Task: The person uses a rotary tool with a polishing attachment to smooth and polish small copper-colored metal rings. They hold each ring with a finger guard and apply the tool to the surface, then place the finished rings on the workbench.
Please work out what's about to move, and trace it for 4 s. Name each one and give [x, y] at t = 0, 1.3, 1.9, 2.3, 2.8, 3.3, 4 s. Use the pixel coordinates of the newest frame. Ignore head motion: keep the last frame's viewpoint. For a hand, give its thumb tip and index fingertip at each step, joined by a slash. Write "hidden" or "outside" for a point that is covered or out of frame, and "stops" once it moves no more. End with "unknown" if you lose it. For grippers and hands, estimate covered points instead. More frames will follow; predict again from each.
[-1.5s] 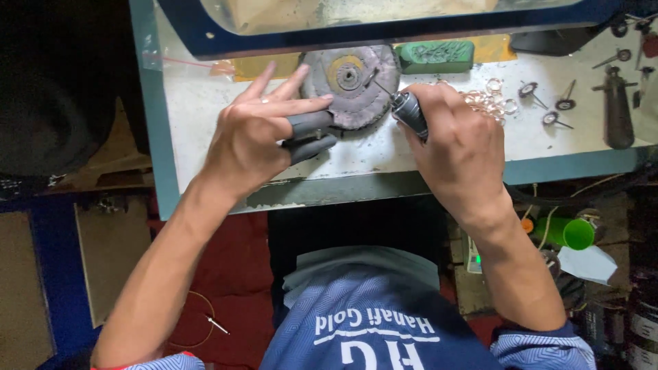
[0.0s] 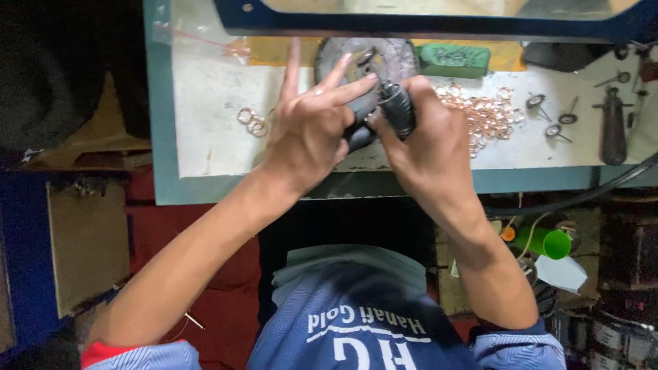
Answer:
rotary polishing tool: [396, 107] [496, 103] [464, 132] [409, 146] [404, 142] stops
left hand: [354, 126]/[355, 144] [326, 123]/[327, 158] [325, 120]/[327, 154] [321, 120]/[325, 146] [316, 118]/[327, 141] stops
right hand: [375, 116]/[399, 102] [488, 96]/[498, 93] [450, 127]/[457, 110] [391, 154]/[410, 131] [386, 151]/[407, 130] [393, 154]/[405, 125] [389, 153]/[403, 124]

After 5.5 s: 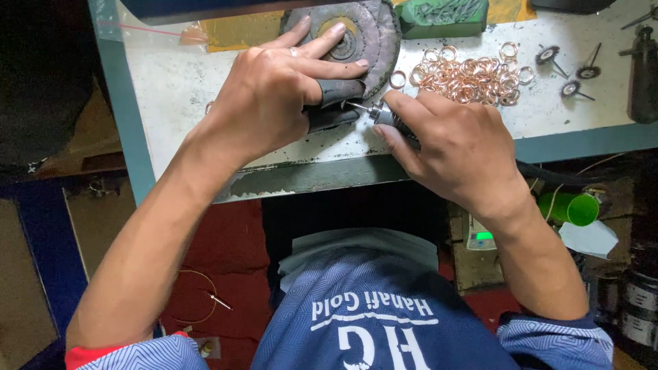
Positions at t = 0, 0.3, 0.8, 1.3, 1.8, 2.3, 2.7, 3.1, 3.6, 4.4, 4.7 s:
rotary polishing tool: [392, 119] [393, 121] [444, 88] [401, 75] [379, 75] [384, 80] [509, 56] [501, 56] [496, 63] [390, 121] [388, 121]
small copper ring: [343, 105] [344, 104] [336, 111] [246, 103] hidden hidden hidden hidden hidden hidden hidden
small copper ring: [398, 79] [398, 79] [398, 79] [373, 87] [348, 95] [352, 96] [346, 102] [345, 103] stops
left hand: [290, 100]/[305, 125] [291, 99]/[306, 125] [280, 105]/[298, 144] [248, 110]/[231, 119] [299, 124]/[292, 132] [334, 107]/[332, 129] [305, 118]/[312, 153] [299, 116]/[305, 152] [289, 107]/[306, 142] [288, 100]/[298, 136] [298, 99]/[310, 131]
right hand: [379, 131]/[391, 100] [379, 137]/[394, 104] [425, 89]/[449, 63] [392, 83]/[408, 56] [351, 92]/[373, 76] [349, 99]/[376, 80] [487, 54]/[510, 43] [486, 50]/[510, 30] [474, 61]/[492, 47] [372, 135]/[394, 106] [372, 134]/[392, 102]

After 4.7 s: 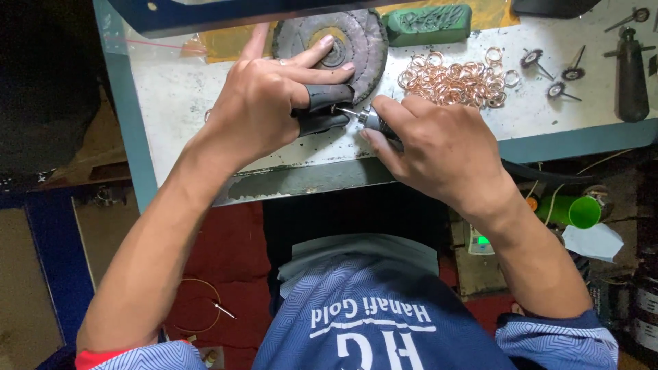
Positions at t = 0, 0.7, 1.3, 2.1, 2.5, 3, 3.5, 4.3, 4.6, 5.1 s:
left hand: [292, 104]/[303, 134] [284, 105]/[295, 138] [285, 107]/[293, 137] [282, 102]/[291, 136] [281, 101]/[290, 138] [283, 103]/[293, 136] [277, 104]/[293, 137] [293, 104]/[334, 111] [296, 104]/[334, 111] [312, 108]/[344, 103]

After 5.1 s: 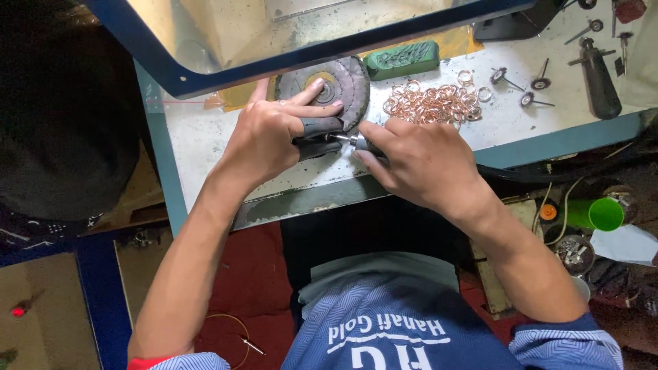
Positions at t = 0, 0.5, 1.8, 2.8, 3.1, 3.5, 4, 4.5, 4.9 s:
rotary polishing tool: [368, 145] [369, 145] [412, 108] [377, 179] [378, 169] [384, 166] [429, 126] [404, 94] [389, 107]
small copper ring: [327, 137] [328, 136] [254, 135] stops
left hand: [312, 138]/[338, 131] [311, 137]/[338, 132] [260, 164]/[241, 171] [318, 205]/[349, 197] [308, 194]/[349, 182] [304, 181]/[345, 167] [308, 187]/[321, 163] [321, 169]/[316, 148] [339, 163]/[323, 134]
right hand: [356, 158]/[368, 129] [357, 158]/[367, 128] [397, 117]/[405, 82] [353, 203]/[351, 172] [353, 196]/[353, 163] [353, 189]/[357, 150] [388, 143]/[401, 107] [396, 105]/[403, 72] [361, 122]/[371, 101]

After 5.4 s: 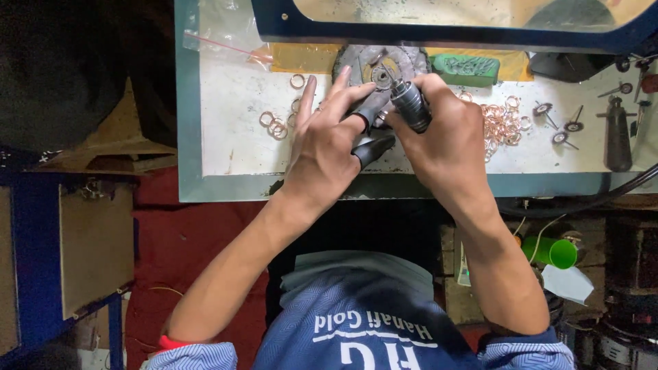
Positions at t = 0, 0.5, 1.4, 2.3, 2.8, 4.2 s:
rotary polishing tool: [410, 105] [413, 110] [511, 109] [451, 151] [419, 146] [418, 145]
left hand: [342, 141]/[359, 141] [366, 133]/[373, 137] [342, 125]/[362, 157] [337, 118]/[357, 152] [339, 118]/[362, 149] [346, 116]/[376, 135]
right hand: [389, 113]/[407, 94] [387, 124]/[403, 105] [500, 103]/[520, 92] [439, 153]/[446, 127] [408, 154]/[420, 130] [408, 154]/[415, 132]

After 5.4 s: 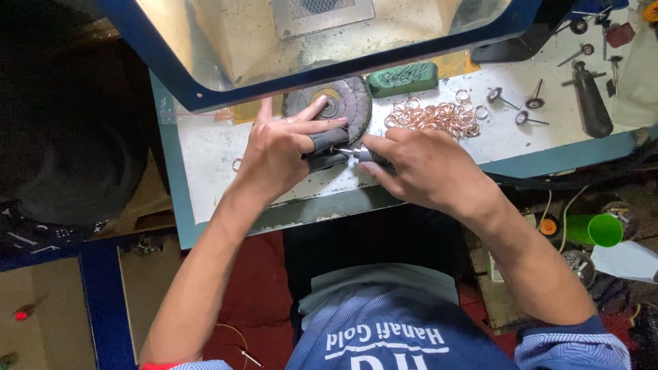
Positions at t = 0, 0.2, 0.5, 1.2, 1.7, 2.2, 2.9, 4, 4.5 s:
rotary polishing tool: [372, 155] [372, 155] [373, 155] [372, 157] [371, 156] [372, 158] [375, 159] [403, 123] [372, 133]
small copper ring: [332, 149] [333, 149] [332, 149] [333, 150] [333, 149] [332, 148] [334, 148] [263, 167] hidden
left hand: [328, 152]/[336, 144] [327, 151]/[336, 144] [329, 152]/[336, 143] [333, 153]/[337, 143] [335, 153]/[339, 142] [333, 152]/[337, 145] [304, 147]/[330, 155] [254, 171]/[249, 204] [278, 181]/[265, 177]
right hand: [370, 161]/[361, 143] [370, 163]/[361, 144] [368, 162]/[364, 142] [369, 164]/[360, 143] [369, 167]/[361, 144] [369, 169]/[363, 144] [366, 172]/[370, 139] [395, 133]/[395, 94] [354, 139]/[358, 113]

